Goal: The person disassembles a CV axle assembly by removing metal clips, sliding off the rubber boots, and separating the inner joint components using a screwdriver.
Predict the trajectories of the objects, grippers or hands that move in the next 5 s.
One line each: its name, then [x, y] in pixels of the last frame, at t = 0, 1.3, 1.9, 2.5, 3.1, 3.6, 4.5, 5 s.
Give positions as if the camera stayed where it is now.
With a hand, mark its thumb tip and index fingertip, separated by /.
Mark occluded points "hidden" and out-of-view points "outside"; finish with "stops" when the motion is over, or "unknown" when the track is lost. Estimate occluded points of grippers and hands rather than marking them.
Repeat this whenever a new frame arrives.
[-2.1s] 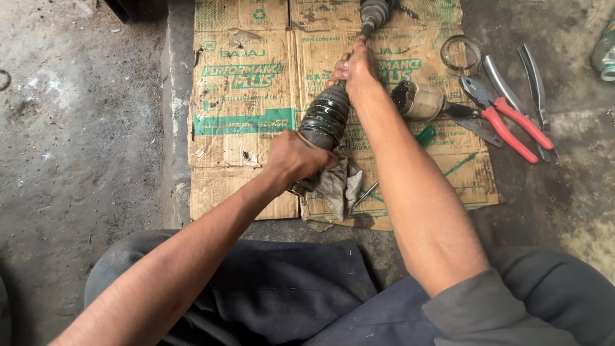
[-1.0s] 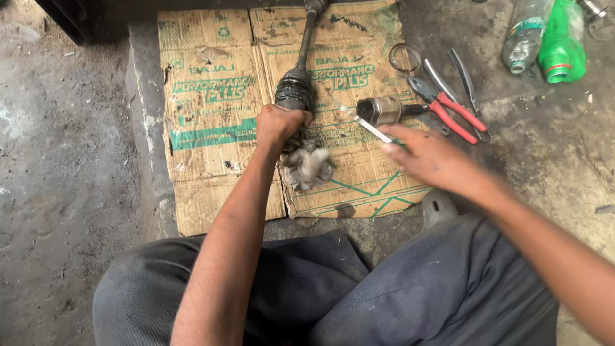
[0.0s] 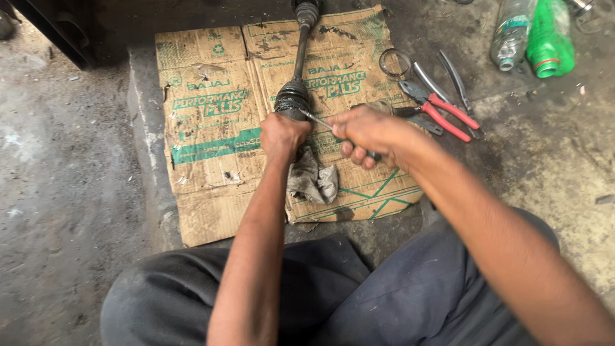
axle shaft with black rubber boots: [301, 55] [315, 8] [315, 8] [304, 7] outside [332, 24] [295, 18] [290, 23]
dark metal CV joint housing: [288, 125] [316, 120] [301, 116] [280, 96] [275, 91] stops
green-handled screwdriver: [336, 132] [339, 119] [363, 165] [343, 173] stops
left hand: [305, 125]/[284, 128] [323, 134]/[300, 128] [311, 128]/[283, 114] [306, 105]/[265, 89] [300, 100]/[262, 88] stops
right hand: [335, 133]/[326, 123] [334, 106]/[332, 107] [369, 175]/[370, 162] [301, 47]/[331, 35] [304, 35]/[321, 37] [372, 87]/[367, 58] [313, 33]/[305, 20] [325, 41]/[313, 22]

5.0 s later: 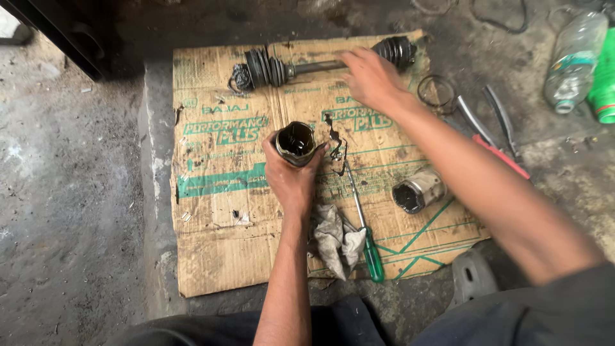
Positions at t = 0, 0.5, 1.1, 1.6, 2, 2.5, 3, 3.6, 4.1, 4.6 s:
axle shaft with black rubber boots: [322, 66] [348, 86] stops
dark metal CV joint housing: [296, 145] [310, 164] [316, 179] stops
silver CV joint housing with stub shaft: [420, 190] [441, 200] [434, 193] [436, 131] [413, 130] [410, 132] [455, 169] stops
dirty grey rag: [337, 239] [337, 239] [337, 239] [337, 239] [337, 239] [337, 239] [368, 177] [398, 164] [426, 129] [375, 172]
left hand: [328, 146]/[280, 133] [334, 159]/[266, 134] [305, 206]/[259, 116] [294, 204]/[263, 122] [290, 204]/[253, 124] [311, 247]/[282, 229] [375, 187]/[369, 178] [293, 158]/[368, 151] [335, 167]/[409, 171] [372, 178]/[399, 170]
right hand: [356, 79]/[344, 57] [452, 203]/[419, 163] [441, 203]/[423, 181] [418, 148]/[432, 127] [407, 148]/[424, 120] [407, 143]/[431, 118] [370, 208]/[365, 148] [429, 165]/[414, 122] [462, 104]/[429, 112] [407, 158]/[370, 162]

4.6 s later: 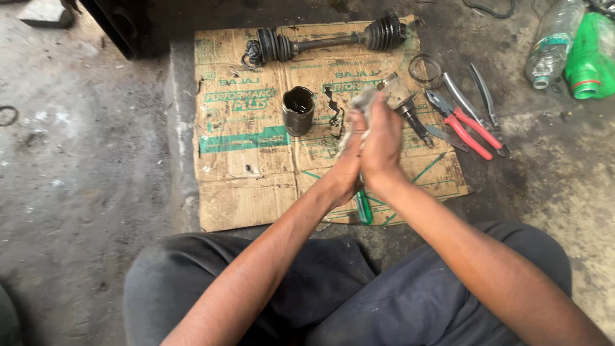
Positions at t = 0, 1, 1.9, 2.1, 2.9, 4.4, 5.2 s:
silver CV joint housing with stub shaft: [395, 92] [395, 92] [395, 92] [395, 92] [395, 92] [395, 92] [419, 87]
green-handled screwdriver: [361, 194] [361, 194] [361, 194] [361, 194] [361, 194] [486, 158] [466, 169]
dirty grey rag: [358, 113] [376, 116] [351, 126] [394, 122] [431, 208] [416, 208] [431, 178]
left hand: [355, 117]/[381, 119] [324, 104]/[371, 116] [354, 133]/[371, 141] [353, 129]/[395, 139] [272, 160]/[262, 162] [430, 184]/[422, 174] [432, 189]/[431, 172]
right hand: [382, 95]/[354, 103] [401, 90]/[377, 81] [320, 161]/[311, 143] [390, 84]/[379, 97] [400, 172]/[416, 175] [475, 158]/[488, 162] [399, 114]/[416, 94]

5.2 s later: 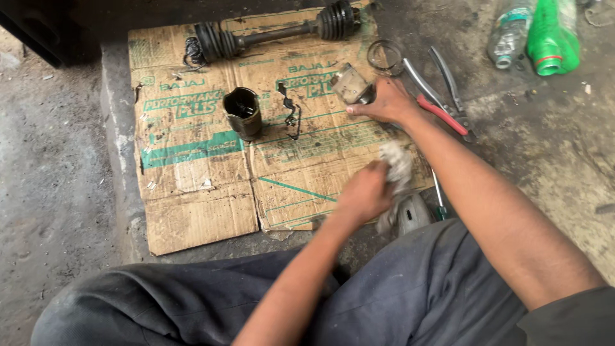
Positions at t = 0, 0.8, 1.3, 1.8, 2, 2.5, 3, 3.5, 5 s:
dark metal CV joint housing: [243, 112] [237, 106] [163, 62] [165, 70] stops
silver CV joint housing with stub shaft: [353, 86] [289, 137] [266, 160] [262, 161] [263, 174] [249, 143] [246, 153] [245, 162] [198, 125]
dirty grey rag: [395, 173] [464, 177] stops
left hand: [388, 188]/[387, 171] [264, 114]/[226, 98] [192, 64]/[156, 55] [203, 94]/[140, 86] [219, 124]/[179, 121] [286, 154]/[253, 107] [285, 152]/[262, 124] [278, 152]/[258, 129] [259, 126]/[220, 104]
right hand: [352, 110]/[370, 86] [307, 164]/[308, 136] [293, 189]/[273, 160] [290, 189]/[275, 162] [290, 190]/[275, 160] [269, 158]/[259, 101] [300, 146]/[299, 125] [277, 192]/[278, 159] [122, 157]/[105, 138]

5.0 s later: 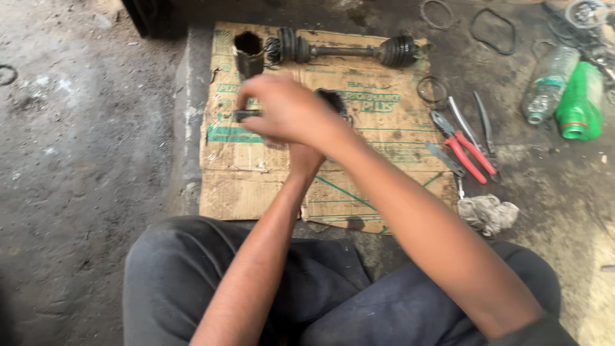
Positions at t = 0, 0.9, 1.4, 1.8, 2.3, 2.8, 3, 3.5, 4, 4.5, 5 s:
silver CV joint housing with stub shaft: [329, 106] [320, 133] [329, 147] [332, 147] [322, 134] [329, 126] [334, 127] [332, 116] [334, 122] [325, 126] [325, 126]
small greasy black coil spring: [247, 115] [247, 137] stops
left hand: [335, 124]/[313, 97] [346, 146]/[314, 118] [353, 160]/[328, 127] [344, 153]/[326, 126] [342, 148]/[321, 117] [342, 132]/[326, 105] [338, 132]/[327, 102] [337, 136]/[328, 120] [332, 96]/[341, 104] [318, 101]/[323, 104] [320, 100]/[324, 108]
right hand: [238, 121]/[235, 101] [372, 155]/[362, 131] [369, 188]/[354, 143] [358, 201]/[346, 146] [350, 186]/[340, 136] [353, 166]/[342, 128] [344, 160]/[340, 130] [357, 135]/[345, 112] [362, 134]/[345, 112] [370, 155]/[337, 124] [350, 163]/[337, 138]

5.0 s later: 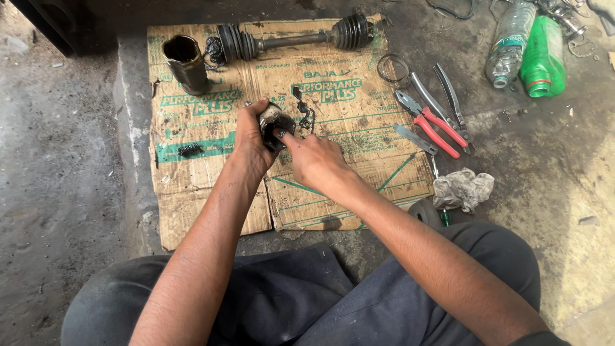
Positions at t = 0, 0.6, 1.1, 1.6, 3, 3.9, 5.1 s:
left hand: [265, 99]/[271, 107] [263, 98]/[270, 106] [265, 100]/[270, 106] [266, 98]/[271, 107] [264, 91]/[275, 97] [257, 87]/[268, 93] [256, 100]/[275, 109]
right hand: [305, 162]/[288, 137] [307, 163]/[282, 136] [296, 171]/[276, 133] [306, 166]/[282, 136] [294, 189]/[263, 169] [156, 153]/[168, 122] [309, 172]/[293, 137]

